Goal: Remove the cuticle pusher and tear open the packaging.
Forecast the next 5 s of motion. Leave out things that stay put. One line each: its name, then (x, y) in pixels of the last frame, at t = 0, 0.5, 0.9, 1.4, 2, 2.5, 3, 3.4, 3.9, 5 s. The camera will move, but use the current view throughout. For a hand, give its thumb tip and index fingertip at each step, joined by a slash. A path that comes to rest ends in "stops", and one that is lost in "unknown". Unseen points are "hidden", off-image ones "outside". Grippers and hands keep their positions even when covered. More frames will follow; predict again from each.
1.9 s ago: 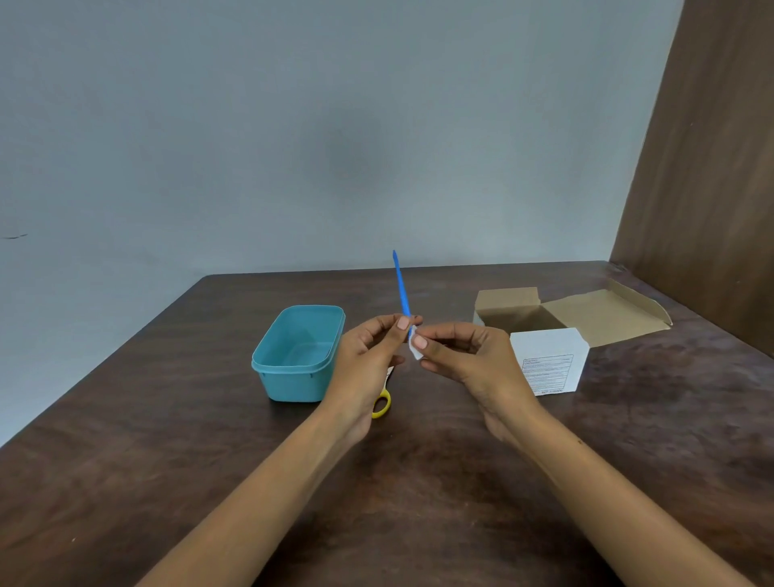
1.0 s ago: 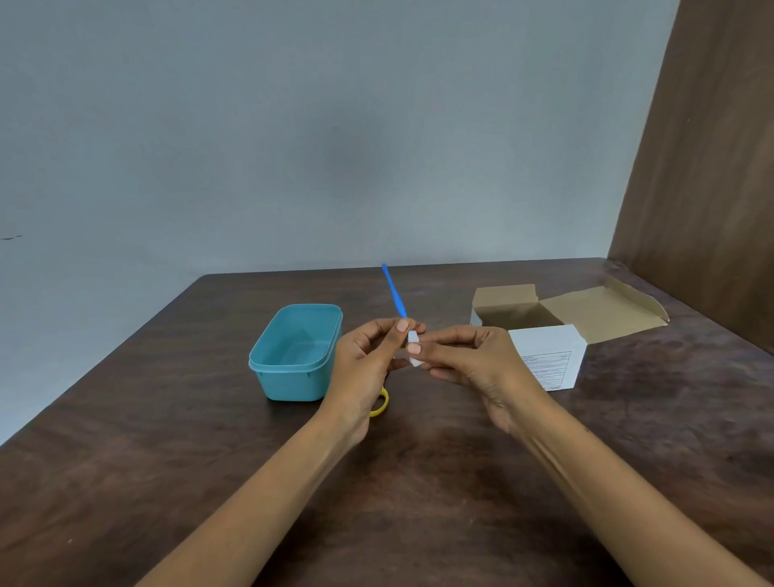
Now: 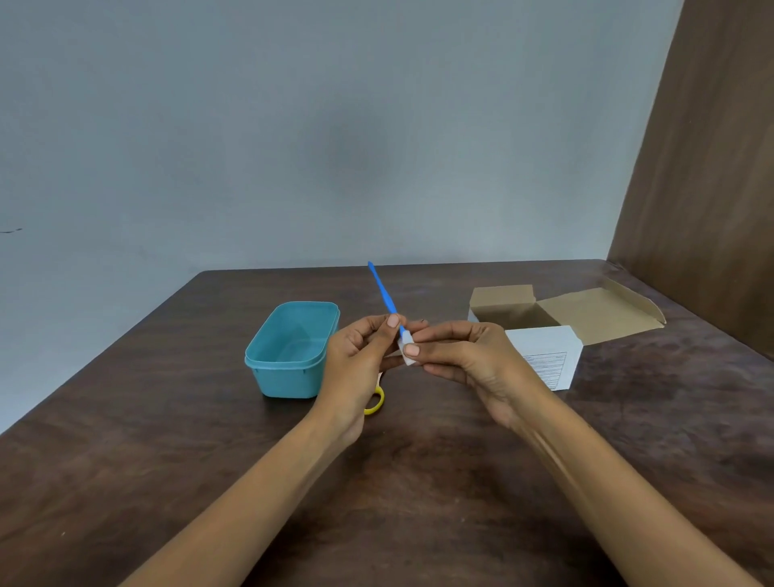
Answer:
blue cuticle pusher: (389, 305) (399, 317) (415, 337) (420, 332) (423, 340) (424, 337) (423, 351) (434, 341) (442, 357) (422, 352)
small white wipe: (408, 346) (434, 316) (421, 331) (411, 342) (408, 345) (433, 334) (408, 356) (413, 342) (404, 351) (408, 359)
left hand: (396, 316)/(413, 319) (400, 343)/(407, 332) (405, 357)/(406, 343) (400, 356)/(395, 340) (398, 357)/(392, 344) (391, 356)/(386, 342) (396, 358)/(390, 346) (389, 336)/(392, 346) (399, 348)/(397, 353) (395, 341)/(392, 352)
right hand: (407, 349)/(411, 336) (441, 325)/(437, 310) (423, 330)/(422, 318) (410, 340)/(415, 331) (416, 356)/(405, 343) (431, 340)/(428, 322) (407, 363)/(408, 357) (411, 347)/(413, 341) (396, 351)/(403, 351) (402, 353)/(407, 358)

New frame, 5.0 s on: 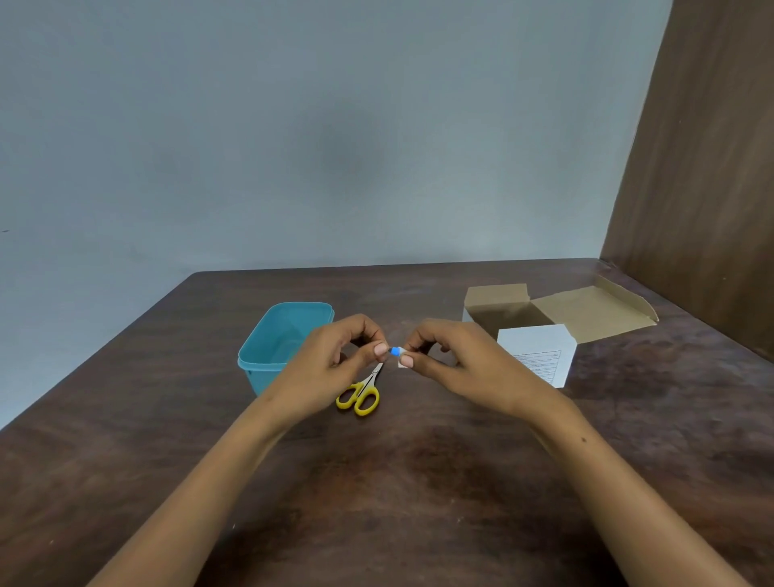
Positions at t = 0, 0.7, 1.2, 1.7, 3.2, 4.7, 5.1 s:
blue cuticle pusher: (417, 352) (432, 360) (432, 347) (414, 365) (410, 343) (401, 342) (410, 357)
small white wipe: (403, 359) (407, 370) (424, 349) (402, 366) (416, 345) (403, 344) (399, 346)
left hand: (390, 341)/(386, 352) (402, 349)/(393, 357) (363, 322)/(359, 328) (389, 345)/(383, 348) (374, 332)/(367, 322) (368, 318)/(376, 319) (385, 329)/(391, 336)
right hand: (397, 354)/(402, 359) (399, 361)/(402, 375) (418, 348)/(422, 355) (394, 365)/(399, 371) (410, 352)/(413, 349) (392, 350)/(396, 355) (388, 346)/(389, 354)

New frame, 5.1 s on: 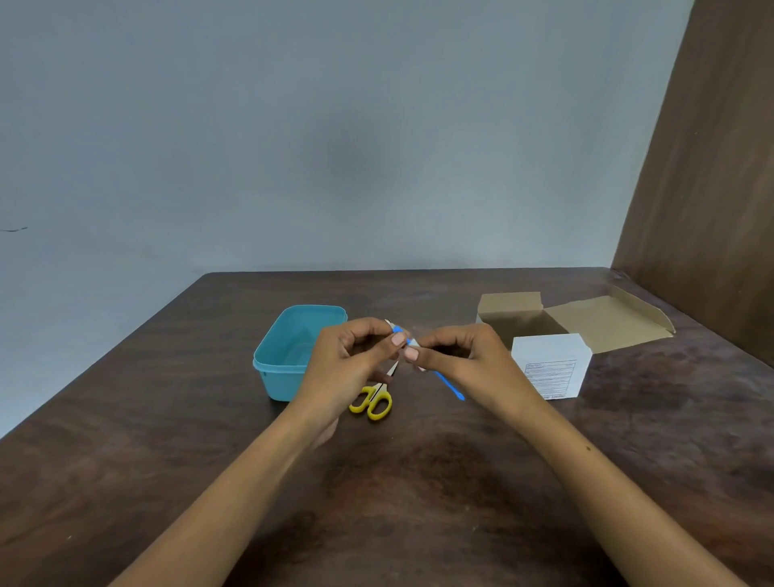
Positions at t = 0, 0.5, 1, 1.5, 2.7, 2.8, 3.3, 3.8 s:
blue cuticle pusher: (426, 362) (427, 374) (404, 339) (389, 323) (396, 328) (392, 333) (380, 330) (379, 327)
left hand: (401, 334)/(406, 340) (404, 340)/(416, 345) (378, 317)/(387, 314) (390, 325)/(395, 311) (394, 329)/(401, 313) (404, 339)/(408, 324) (398, 337)/(396, 331) (396, 328)/(394, 326)
right hand: (404, 350)/(405, 358) (406, 353)/(407, 370) (414, 359)/(413, 366) (409, 343)/(400, 359) (415, 351)/(404, 361) (414, 357)/(406, 364) (407, 373)/(405, 358) (412, 358)/(416, 348)

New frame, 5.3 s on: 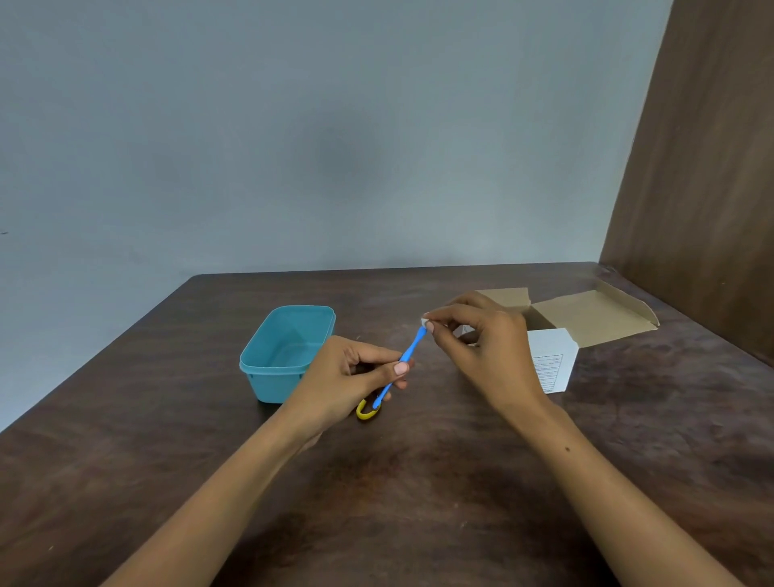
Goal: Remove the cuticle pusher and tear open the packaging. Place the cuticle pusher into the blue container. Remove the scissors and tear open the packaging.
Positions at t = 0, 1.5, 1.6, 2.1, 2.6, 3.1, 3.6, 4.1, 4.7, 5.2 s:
blue cuticle pusher: (402, 361) (376, 336) (352, 322) (295, 345) (298, 354) (301, 363) stops
small white wipe: (426, 323) (428, 316) (415, 331) (402, 349) (406, 348) (407, 349) (410, 349) (420, 338) (414, 338) (415, 331)
yellow-handled scissors: (368, 397) (368, 397) (368, 397) (368, 397) (368, 397) (368, 397) (380, 382) (399, 351) (405, 343) (407, 341)
left hand: (406, 365)/(414, 359) (378, 345)/(382, 335) (355, 327)/(358, 320) (307, 337)/(300, 346) (326, 308)/(322, 302) (400, 405)/(391, 367) (391, 385)/(389, 381) (385, 348)/(386, 360) (383, 338)/(389, 347) (386, 340)/(393, 346)
right hand: (430, 320)/(423, 314) (433, 309)/(429, 311) (419, 324)/(417, 326) (407, 344)/(402, 346) (410, 343)/(404, 346) (412, 343)/(409, 343) (413, 344)/(411, 346) (426, 334)/(420, 334) (415, 332)/(415, 324) (412, 339)/(413, 326)

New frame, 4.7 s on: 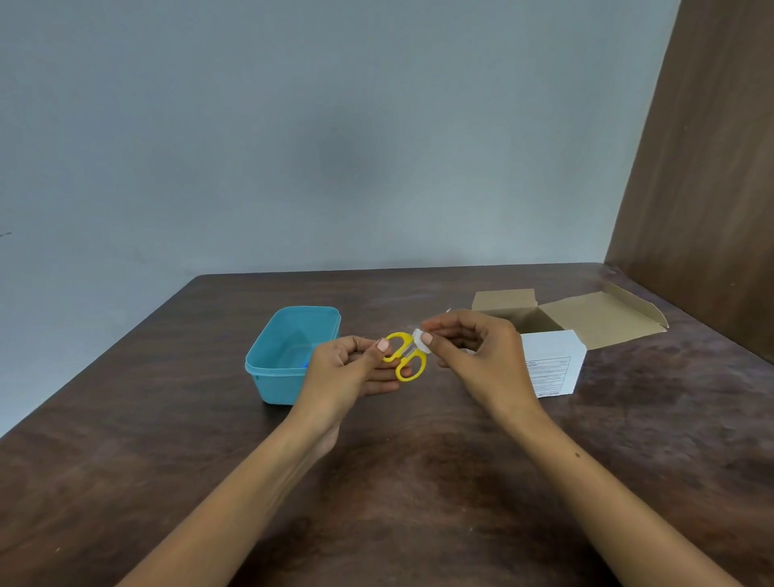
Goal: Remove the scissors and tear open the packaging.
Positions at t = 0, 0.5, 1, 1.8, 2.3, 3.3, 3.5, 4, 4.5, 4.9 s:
small white wipe: (421, 340) (422, 333) (402, 351) (407, 349) (416, 345) (410, 347) (421, 339) (418, 345) (420, 357) (417, 362)
yellow-handled scissors: (415, 346) (417, 344) (416, 340) (420, 351) (424, 359) (419, 371) (425, 358) (425, 371) (418, 382) (415, 391)
left hand: (390, 340)/(395, 348) (393, 342)/(400, 348) (394, 342)/(397, 346) (398, 345)/(401, 348) (401, 348)/(403, 349) (401, 345)/(394, 345) (415, 365)/(400, 341) (404, 358)/(398, 354) (401, 359)/(395, 353) (403, 364)/(373, 346)
right hand: (422, 334)/(423, 326) (419, 341)/(421, 328) (408, 347)/(403, 339) (410, 344)/(420, 342) (415, 341)/(435, 330) (407, 349)/(410, 349) (414, 335)/(420, 335) (411, 338)/(422, 330) (411, 354)/(418, 345) (409, 359)/(416, 350)

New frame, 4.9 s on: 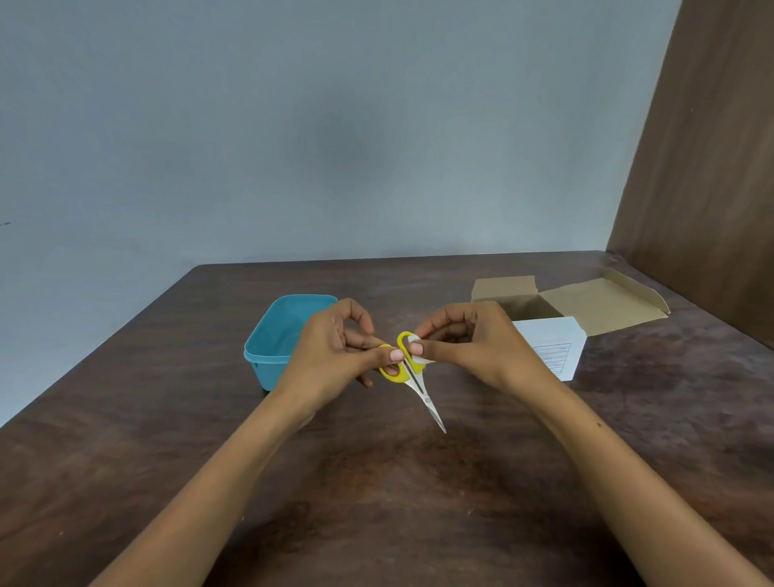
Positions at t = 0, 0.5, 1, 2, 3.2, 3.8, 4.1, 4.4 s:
small white wipe: (416, 349) (417, 355) (418, 335) (400, 340) (416, 333) (425, 318) stops
yellow-handled scissors: (414, 376) (414, 384) (416, 358) (414, 356) (422, 355) (417, 333) stops
left hand: (401, 351)/(371, 334) (402, 355)/(365, 336) (394, 334)/(354, 331) (405, 353)/(376, 333) (406, 348)/(368, 342) (397, 329)/(384, 294) (397, 333)/(387, 300) (397, 331)/(394, 298)
right hand: (407, 346)/(415, 337) (407, 347)/(411, 339) (410, 346)/(418, 332) (401, 335)/(395, 330) (408, 335)/(437, 331) (428, 314)/(431, 310) (424, 319)/(422, 313) (428, 314)/(432, 307)

